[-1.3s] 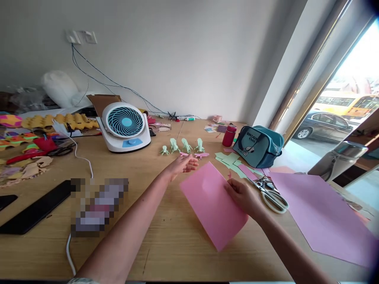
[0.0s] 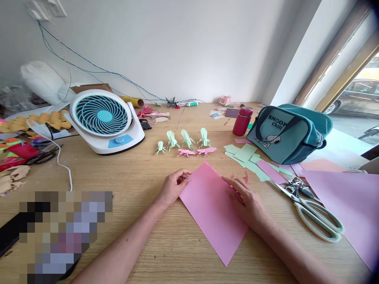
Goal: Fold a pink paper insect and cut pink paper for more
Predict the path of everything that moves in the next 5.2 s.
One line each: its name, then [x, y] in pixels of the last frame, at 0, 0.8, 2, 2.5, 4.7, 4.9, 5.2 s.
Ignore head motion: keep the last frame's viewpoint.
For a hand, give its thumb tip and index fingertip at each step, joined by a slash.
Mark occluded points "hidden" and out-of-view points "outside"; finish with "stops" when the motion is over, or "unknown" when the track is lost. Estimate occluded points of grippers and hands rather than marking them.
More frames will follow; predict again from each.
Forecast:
pink paper sheet: [214, 211] [210, 223] hidden [222, 241] [199, 200] [215, 188] [217, 180]
pink paper sheet: hidden [210, 225] [220, 199] [308, 238] stops
white-handled scissors: [306, 210] [306, 210] [306, 210] [306, 210] [260, 205] [270, 204] [278, 202]
left hand: [192, 179]/[193, 176] [193, 177]/[195, 176] [195, 170]/[195, 167] [183, 164]/[202, 175] unknown
right hand: [231, 191]/[222, 180] [224, 199]/[223, 204] unknown

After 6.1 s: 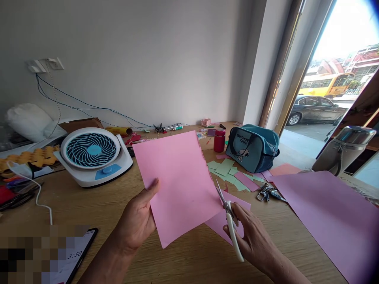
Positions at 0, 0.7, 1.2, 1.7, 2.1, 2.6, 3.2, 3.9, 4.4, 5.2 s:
pink paper sheet: [176, 186] [181, 190] [181, 191] [180, 191] [181, 193] [181, 193] [181, 192] stops
white-handled scissors: [229, 216] [231, 212] [231, 209] [231, 208] [231, 209] [232, 208] [232, 210] [232, 210] [233, 209] [236, 212]
right hand: [225, 224]/[229, 223] [227, 221]/[237, 227] [229, 220]/[239, 225] [230, 217]/[239, 225] [230, 218]/[239, 225] [231, 216]/[240, 225] [231, 217]/[240, 226] [230, 218]/[241, 227] [233, 216]/[243, 227] [231, 218]/[236, 223]

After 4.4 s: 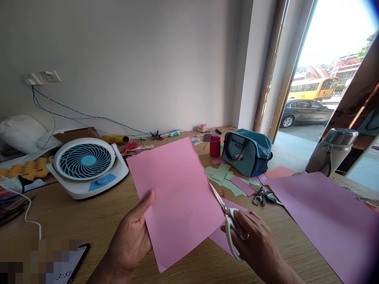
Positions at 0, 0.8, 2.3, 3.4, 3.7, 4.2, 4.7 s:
pink paper sheet: [175, 200] [174, 199] [195, 275] [211, 218] [201, 214] [195, 215] [199, 223]
white-handled scissors: [227, 216] [229, 219] [229, 227] [249, 202] [240, 207] [227, 220] [220, 229]
left hand: [156, 190]/[167, 180] [156, 191]/[167, 182] [176, 229]/[182, 219] [208, 268]/[214, 235] [192, 217]/[201, 204] [172, 200]/[204, 203] unknown
right hand: [228, 223]/[239, 235] [227, 225]/[232, 231] [222, 240]/[220, 233] [235, 205]/[238, 207] [226, 211]/[230, 211] [215, 227]/[220, 228] [208, 234]/[214, 234]

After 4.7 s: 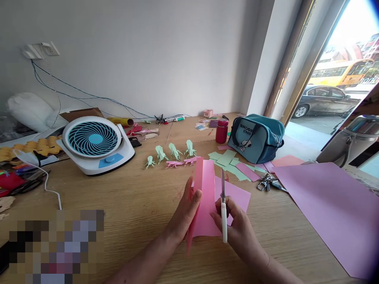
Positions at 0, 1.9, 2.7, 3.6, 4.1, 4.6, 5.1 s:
pink paper sheet: [203, 201] [232, 219] [213, 192] [195, 198] [184, 190] [184, 191] [180, 188]
white-handled scissors: [224, 208] [239, 175] [234, 200] [224, 205] [220, 208] stops
right hand: [212, 212]/[217, 212] [228, 202]/[226, 209] [220, 206]/[223, 204] [217, 210]/[217, 208] [219, 219]/[225, 221] [219, 221]/[228, 223] [220, 219]/[228, 223]

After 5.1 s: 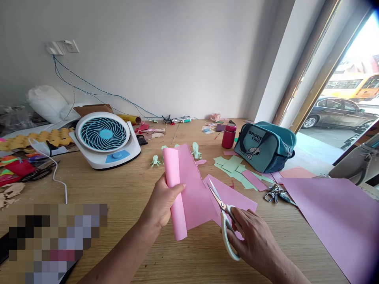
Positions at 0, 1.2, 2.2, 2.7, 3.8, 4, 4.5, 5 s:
pink paper sheet: [187, 191] [190, 186] [193, 195] [196, 199] [195, 198] [193, 197] [187, 190] [187, 194]
left hand: [190, 186]/[186, 174] [194, 191]/[193, 175] [196, 192]/[194, 179] [199, 195]/[197, 184] [201, 188]/[197, 183] [198, 186]/[194, 181] [193, 182]/[190, 177] [193, 184]/[190, 180]
right hand: [226, 227]/[234, 232] [224, 229]/[229, 229] [226, 228]/[233, 233] [227, 226]/[235, 230] [225, 225]/[232, 224] stops

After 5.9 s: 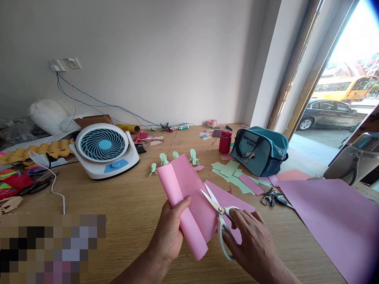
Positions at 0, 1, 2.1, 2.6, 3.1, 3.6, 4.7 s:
left hand: [193, 195]/[190, 191] [191, 194]/[191, 187] [196, 195]/[196, 191] [194, 193]/[194, 191] [194, 194]/[194, 192] [194, 193]/[194, 191] [196, 197]/[196, 195]

